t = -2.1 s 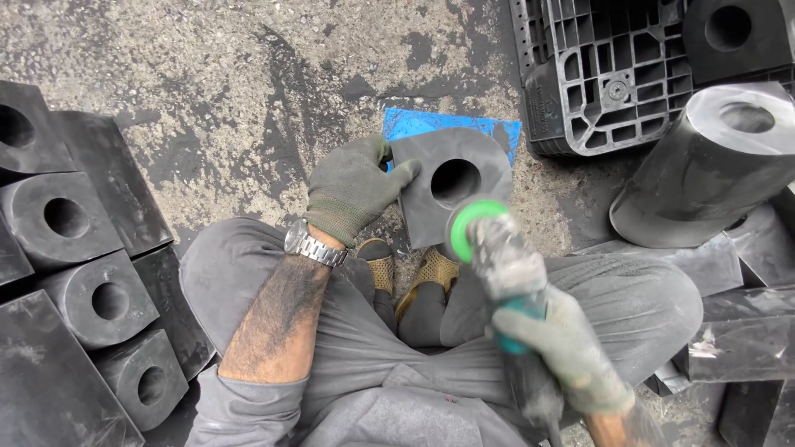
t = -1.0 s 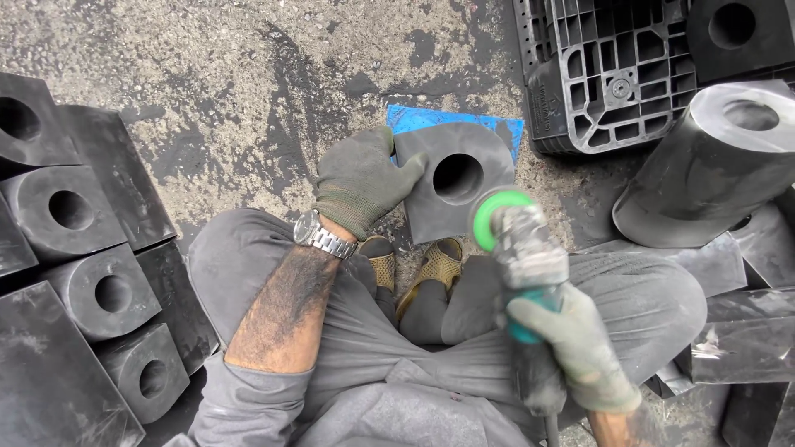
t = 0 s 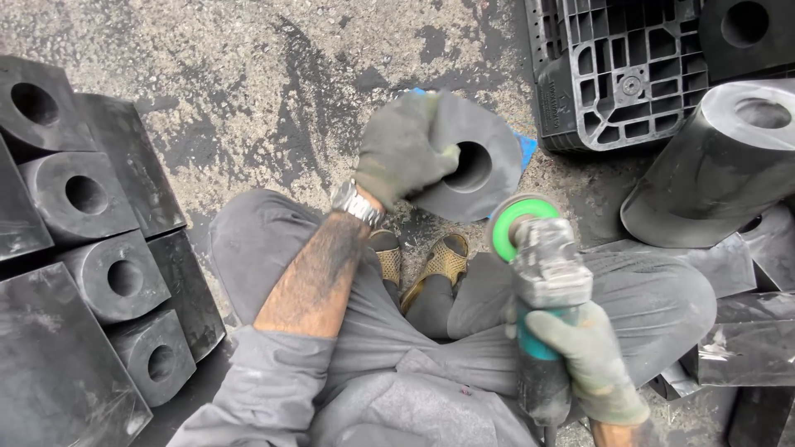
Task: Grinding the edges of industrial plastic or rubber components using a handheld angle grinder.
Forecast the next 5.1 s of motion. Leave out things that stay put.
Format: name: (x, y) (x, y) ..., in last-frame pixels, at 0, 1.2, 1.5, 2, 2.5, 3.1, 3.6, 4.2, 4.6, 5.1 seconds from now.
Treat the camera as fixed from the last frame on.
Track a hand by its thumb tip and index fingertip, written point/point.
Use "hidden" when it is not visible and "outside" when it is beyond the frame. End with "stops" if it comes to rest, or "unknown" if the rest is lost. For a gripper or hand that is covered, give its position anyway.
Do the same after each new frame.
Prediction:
teal angle grinder with green disc: (544, 304) (537, 290) (497, 312) (496, 312) (481, 309) (512, 291) (523, 283) (548, 274) (524, 295) (530, 290)
black D-shaped rubber block with bore: (462, 161) (471, 157) (471, 153) (474, 155) (477, 158) (474, 157) (477, 154) (472, 153) stops
left hand: (453, 149)/(420, 110) (454, 152)/(459, 79) (423, 171)/(457, 92) (427, 173)/(463, 94) (423, 168)/(465, 99) (422, 168)/(468, 98) (422, 165)/(466, 98) (418, 162)/(462, 96) stops
right hand: (536, 316)/(523, 297) (508, 303)/(500, 289) (487, 321)/(482, 305) (484, 322)/(479, 307) (470, 321)/(466, 308) (491, 298)/(485, 282) (499, 296)/(492, 284) (518, 289)/(509, 274) (506, 304)/(498, 286) (510, 302)/(501, 285)

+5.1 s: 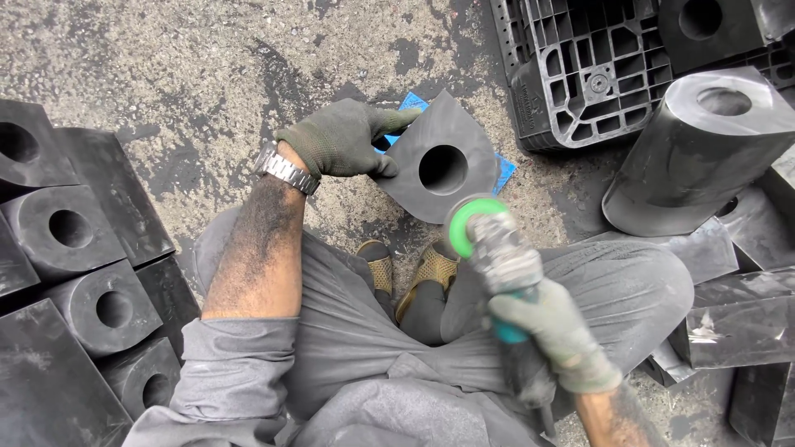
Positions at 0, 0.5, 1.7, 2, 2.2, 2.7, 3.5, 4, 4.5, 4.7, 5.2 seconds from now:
teal angle grinder with green disc: (512, 292) (536, 299) (522, 296) (499, 320) (531, 280) (527, 265) (500, 310) (512, 297) (546, 273) (508, 301) (473, 313)
black D-shaped rubber block with bore: (440, 163) (441, 163) (443, 173) (443, 176) (443, 174) (445, 181) (450, 180) (451, 177) (440, 165) (440, 168) (434, 169)
left hand: (393, 177)/(426, 111) (423, 152)/(432, 109) (432, 159)/(469, 111) (432, 165)/(470, 114) (418, 161)/(435, 114) (410, 170)/(417, 125) (411, 171)/(420, 126) (416, 165)/(416, 132) (428, 166)/(391, 131) (421, 160)/(404, 118) (421, 163)/(450, 78)
right hand: (493, 305)/(485, 289) (523, 304)/(511, 284) (496, 312)/(489, 301) (484, 327)/(477, 314) (505, 298)/(496, 290) (501, 284)/(494, 275) (479, 316)/(475, 300) (500, 299)/(495, 290) (537, 278)/(526, 262) (494, 310)/(488, 297) (458, 327)/(455, 310)

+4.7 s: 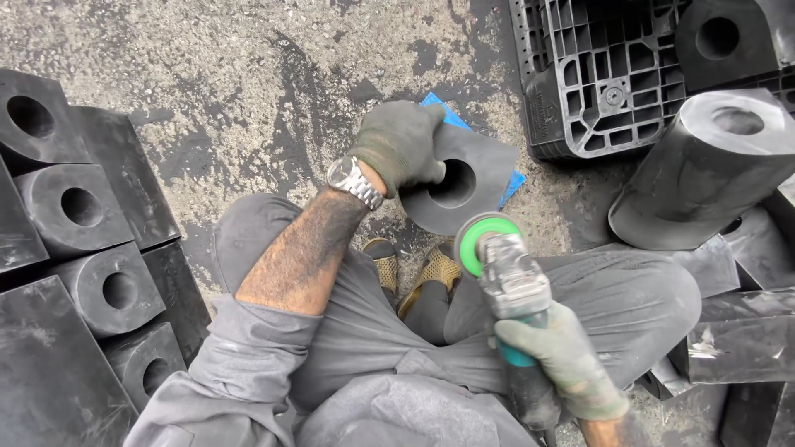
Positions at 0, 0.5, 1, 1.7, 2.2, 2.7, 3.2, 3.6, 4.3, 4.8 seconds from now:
teal angle grinder with green disc: (518, 315) (483, 325) (490, 324) (486, 335) (493, 318) (503, 315) (508, 309) (516, 306) (521, 253) (529, 269)
left hand: (438, 171)/(423, 129) (438, 174)/(472, 93) (443, 175)/(463, 99) (440, 174)/(464, 98) (437, 174)/(462, 98) (439, 170)/(465, 102) (438, 171)/(462, 105) (434, 165)/(461, 108) (432, 153)/(463, 111) (428, 150)/(463, 112)
right hand: (504, 323)/(497, 310) (468, 338)/(464, 321) (479, 329)/(475, 317) (476, 341)/(471, 323) (485, 320)/(480, 305) (492, 317)/(485, 302) (492, 312)/(486, 298) (501, 307)/(496, 297) (503, 269)/(499, 267) (511, 274)/(503, 277)

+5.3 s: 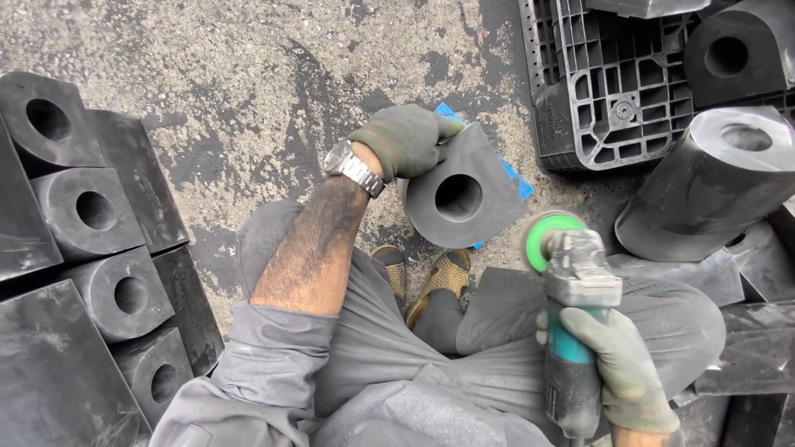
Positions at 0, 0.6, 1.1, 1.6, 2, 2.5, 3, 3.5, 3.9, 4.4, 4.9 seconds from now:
teal angle grinder with green disc: (575, 315) (621, 310) (616, 295) (603, 296) (552, 286) (399, 255) (379, 250) (434, 242) (447, 246) (459, 248) (514, 247)
black D-shaped rubber block with bore: (463, 190) (449, 200) (443, 189) (454, 196) (458, 206) (466, 212) stops
left hand: (444, 157)/(471, 135) (501, 299)/(522, 269) (485, 246)/(449, 237) (398, 194)/(398, 196) (410, 217)/(397, 212) (393, 281)/(402, 267) (372, 272)/(381, 265) (428, 261)/(427, 256) (445, 268)/(438, 257) (453, 266)/(442, 257) (505, 264)/(488, 259)
right hand: (562, 311)/(549, 305) (631, 310)/(605, 281) (642, 298)/(603, 273) (620, 297)/(589, 271) (550, 279)/(535, 266) (375, 257)/(382, 247) (356, 249)/(365, 242) (419, 233)/(417, 230) (436, 234)/(436, 231) (446, 237)/(445, 234) (510, 232)/(503, 230)

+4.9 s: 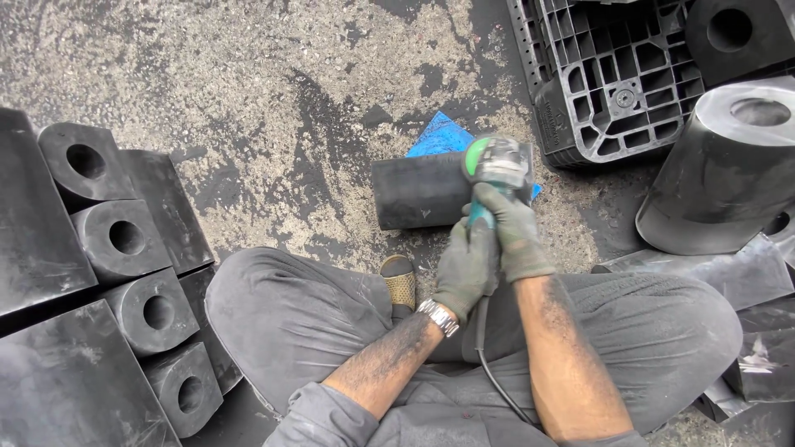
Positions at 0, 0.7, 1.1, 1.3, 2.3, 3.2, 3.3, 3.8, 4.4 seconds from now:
teal angle grinder with green disc: (491, 206) (539, 199) (503, 204) (453, 213) (707, 228) (634, 223) (633, 221) (624, 218) (624, 223)
black D-shaped rubber block with bore: (452, 187) (452, 187) (452, 187) (452, 187) (453, 179) (330, 165) (316, 158) (313, 146) (501, 171)
left hand: (480, 224)/(472, 224) (528, 208)/(513, 210) (490, 224)/(480, 220) (450, 234)/(446, 225) (530, 208)/(531, 191) (390, 200)/(340, 181) (358, 168)/(305, 163) (342, 142)/(298, 148) (464, 200)/(472, 201)
right hand: (480, 190)/(478, 191) (537, 175)/(528, 183) (496, 185)/(494, 188) (442, 197)/(443, 196) (747, 217)/(692, 203) (657, 203)/(622, 197) (653, 203)/(620, 198) (645, 194)/(617, 192) (648, 212)/(610, 203)

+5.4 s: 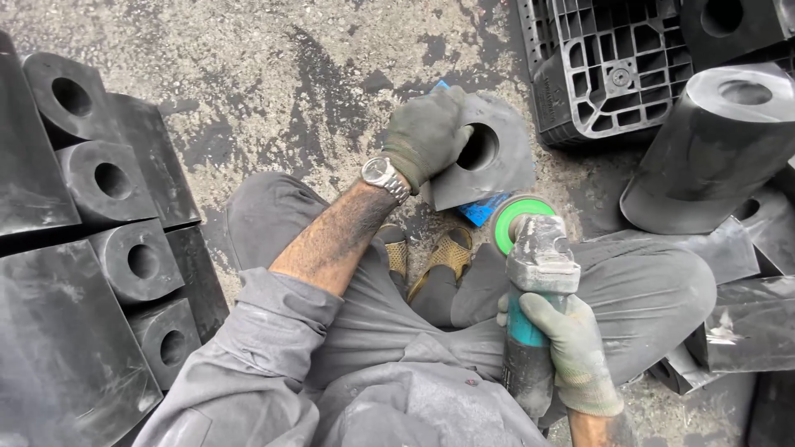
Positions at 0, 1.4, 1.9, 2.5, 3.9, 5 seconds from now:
teal angle grinder with green disc: (534, 303) (531, 303) (525, 298) (539, 295) (484, 294) (482, 312)
black D-shaped rubber block with bore: (479, 151) (471, 171) (468, 172) (469, 169) (470, 175) (467, 175)
left hand: (466, 127)/(454, 103) (460, 153)/(452, 117) (461, 155)/(451, 118) (461, 153)/(445, 124) (460, 158)/(455, 121) (458, 158)/(453, 119)
right hand: (527, 298)/(514, 288) (513, 299)/(502, 296) (509, 294)/(498, 291) (525, 289)/(510, 291) (473, 290)/(467, 285) (474, 312)/(467, 304)

